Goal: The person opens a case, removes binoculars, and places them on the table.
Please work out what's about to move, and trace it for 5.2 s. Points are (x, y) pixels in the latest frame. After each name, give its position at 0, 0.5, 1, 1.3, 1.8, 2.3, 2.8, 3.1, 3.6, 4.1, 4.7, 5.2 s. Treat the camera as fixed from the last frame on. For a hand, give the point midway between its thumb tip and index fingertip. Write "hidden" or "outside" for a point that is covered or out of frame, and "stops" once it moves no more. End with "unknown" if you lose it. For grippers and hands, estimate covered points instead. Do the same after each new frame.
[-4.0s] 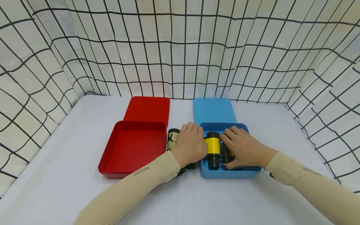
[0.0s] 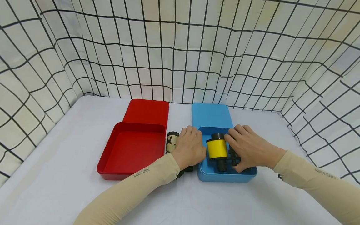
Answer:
yellow and black binoculars: (231, 152) (235, 151) (239, 149) (241, 148) (248, 146) (255, 143) (263, 141) (266, 140) (271, 140) (276, 140) (276, 144) (275, 148)
right hand: (223, 155) (226, 153) (230, 152) (232, 150) (239, 148) (245, 145) (252, 143) (255, 142) (260, 143) (265, 142) (266, 147) (265, 151)

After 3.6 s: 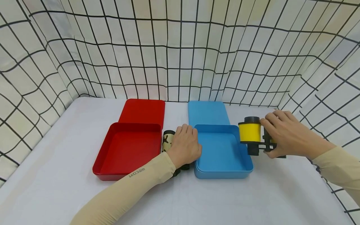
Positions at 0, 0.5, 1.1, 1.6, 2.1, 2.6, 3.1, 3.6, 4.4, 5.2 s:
yellow and black binoculars: (267, 136) (271, 136) (272, 140) (271, 144) (269, 146) (268, 148) (266, 149) stops
right hand: (256, 139) (260, 139) (262, 143) (261, 147) (259, 148) (257, 149) stops

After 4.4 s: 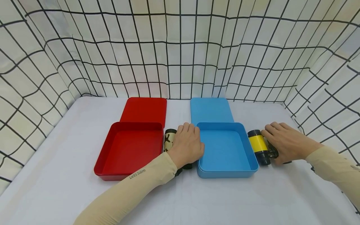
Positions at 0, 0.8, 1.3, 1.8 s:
left hand: (190, 140) (190, 140) (190, 140) (189, 132)

